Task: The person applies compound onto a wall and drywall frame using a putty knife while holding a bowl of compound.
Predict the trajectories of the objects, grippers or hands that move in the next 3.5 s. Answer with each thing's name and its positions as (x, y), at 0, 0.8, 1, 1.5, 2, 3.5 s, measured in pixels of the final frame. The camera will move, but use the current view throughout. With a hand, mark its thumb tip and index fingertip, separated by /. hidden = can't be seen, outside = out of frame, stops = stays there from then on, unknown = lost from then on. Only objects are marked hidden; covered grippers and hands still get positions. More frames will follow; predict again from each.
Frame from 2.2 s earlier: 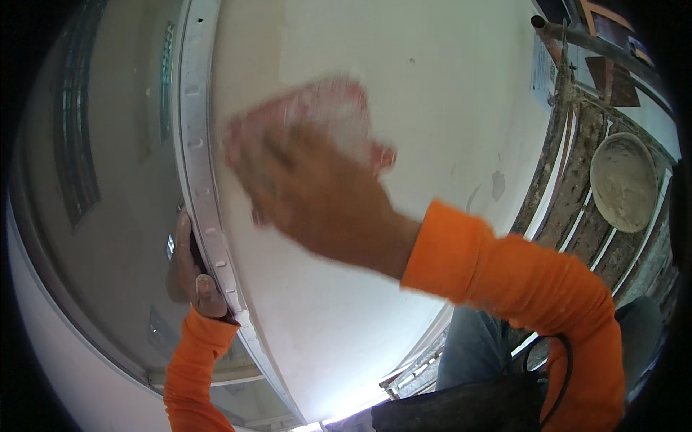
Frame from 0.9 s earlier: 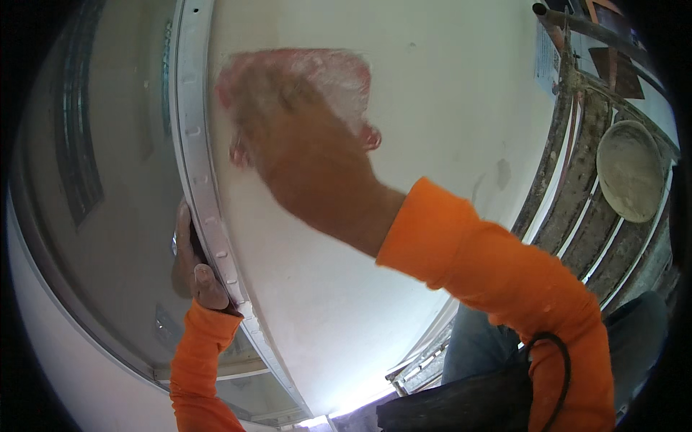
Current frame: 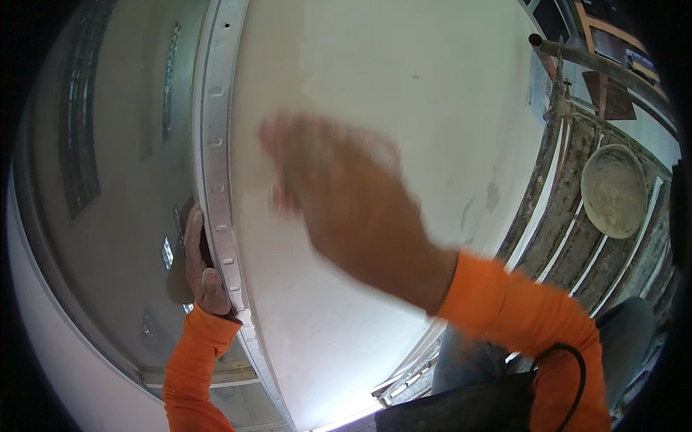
red plastic putty scraper: (330, 157) (357, 4) (320, 131) (319, 197) (320, 249) (314, 211)
left hand: (205, 273)/(208, 203) (225, 243)/(223, 195) (219, 244)/(215, 203) (231, 237)/(228, 195) (218, 223)/(212, 192) (223, 257)/(224, 196)
right hand: (282, 196)/(281, 132) (324, 8)/outside (283, 181)/(264, 136) outside (284, 292)/(280, 245) (306, 244)/(278, 205)

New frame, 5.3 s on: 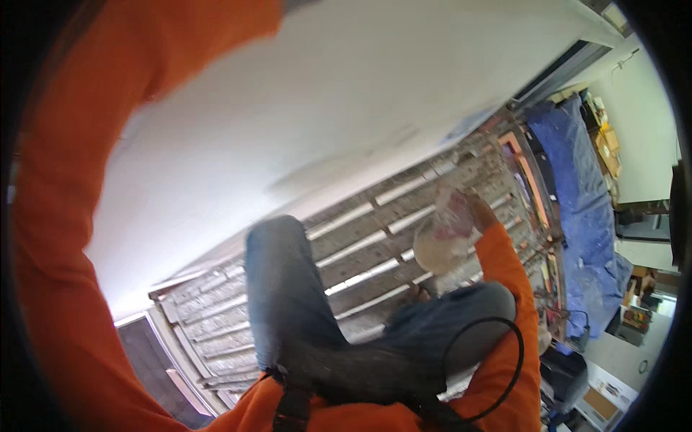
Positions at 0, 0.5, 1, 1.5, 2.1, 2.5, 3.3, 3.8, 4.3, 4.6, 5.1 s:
red plastic putty scraper: (454, 214) (493, 280) hidden hidden (449, 281) (431, 206) (461, 57) (405, 23) (493, 32) (409, 40) (424, 32)
round bowl of compound: (440, 244) (440, 244) (431, 242) (430, 257) (436, 263) stops
left hand: (353, 9)/outside (155, 95)/(183, 25) unknown
right hand: (454, 208)/(450, 201) (494, 255)/(497, 252) (440, 251)/(441, 240) (420, 269)/(418, 260) (455, 276)/(454, 269) (442, 225)/(436, 201) (441, 53)/(483, 35) (366, 19)/outside (500, 10)/(498, 11) (385, 25)/(417, 4) (389, 15)/outside

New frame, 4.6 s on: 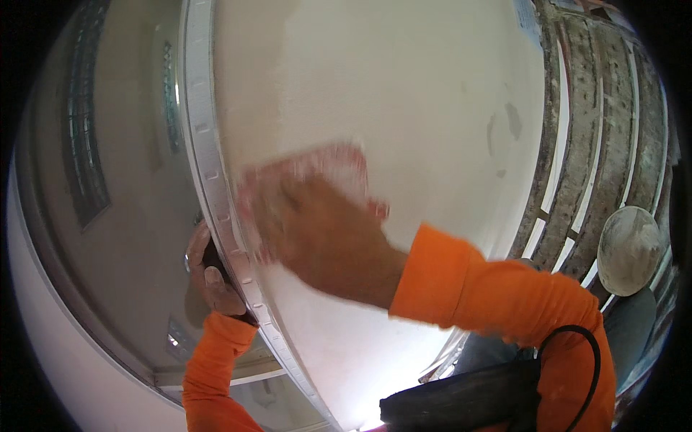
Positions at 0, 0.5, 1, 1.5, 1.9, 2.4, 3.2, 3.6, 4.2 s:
red plastic putty scraper: (309, 194) (308, 165) (299, 84) (331, 126) (314, 151) (301, 67) (298, 27) (313, 30) outside
right hand: (278, 240)/(262, 202) (278, 218)/(255, 175) (265, 120)/(257, 93) (283, 168)/(273, 123) (290, 213)/(261, 170) (260, 110)/(248, 68) (269, 50)/(246, 37) (273, 56)/(244, 28) outside

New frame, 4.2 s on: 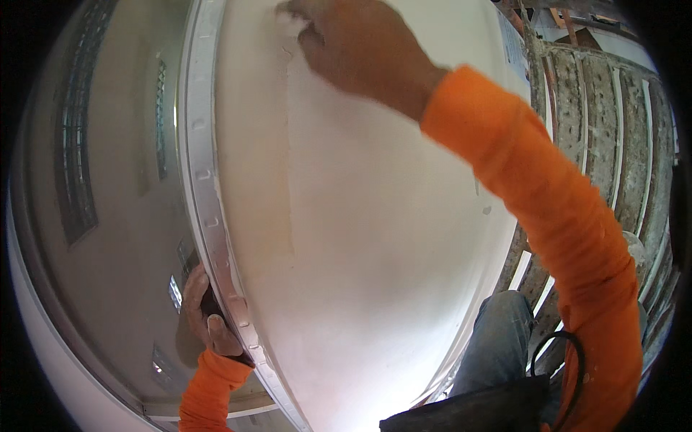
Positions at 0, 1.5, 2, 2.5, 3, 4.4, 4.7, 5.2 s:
red plastic putty scraper: (316, 17) (312, 199) (319, 222) (326, 243) (285, 108) (290, 175) (286, 44) (307, 257)
left hand: (217, 323)/(205, 272) (218, 322)/(210, 280) (218, 327)/(205, 279) (220, 319)/(196, 269) (212, 330)/(200, 283) (220, 332)/(207, 290) stops
right hand: (308, 32)/(291, 20) (283, 258)/(258, 213) outside (304, 291)/(272, 256) (255, 164)/(227, 124) (267, 227)/(232, 185) (283, 67)/(265, 50) (288, 287)/(261, 252)

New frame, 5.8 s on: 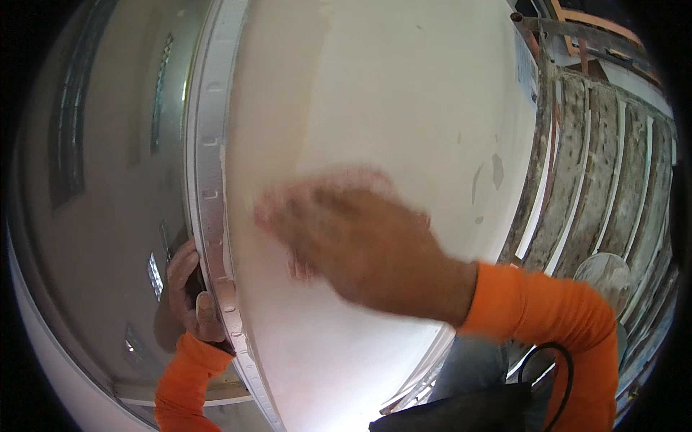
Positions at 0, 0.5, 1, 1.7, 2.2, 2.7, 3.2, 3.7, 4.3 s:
red plastic putty scraper: (335, 216) (311, 98) (317, 118) (321, 346) (304, 282) (301, 253) (320, 367) (314, 387) (302, 337)
left hand: (206, 302)/(196, 252) (202, 304)/(186, 258) (201, 294)/(180, 248) (205, 270)/(198, 240) (184, 276)/(191, 243) (174, 282)/(175, 245) (168, 271)/(172, 237) (167, 262)/(170, 227) (152, 244)/(156, 216)
right hand: (300, 240)/(276, 200) (268, 142)/(254, 102) (299, 151)/(306, 125) (332, 360)/(310, 338) (324, 293)/(294, 273) (280, 272)/(260, 250) (307, 380)/(290, 363) (298, 400)/(282, 384) (277, 360)/(279, 342)

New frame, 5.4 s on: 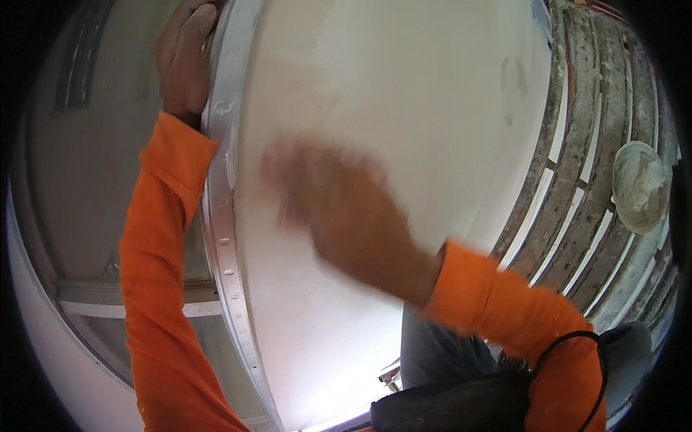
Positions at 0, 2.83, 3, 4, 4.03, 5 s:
red plastic putty scraper: (328, 178) (310, 289) (334, 279) (658, 147) (664, 155) (611, 179)
left hand: (201, 12)/outside outside outside (221, 248)/(210, 200) (225, 279)/(213, 235) (254, 267)/(229, 244)
right hand: (295, 201)/(278, 159) (283, 321)/(273, 282) (312, 303)/(299, 272) (639, 163)/(638, 151) (638, 163)/(637, 152) (609, 142)/(605, 160)

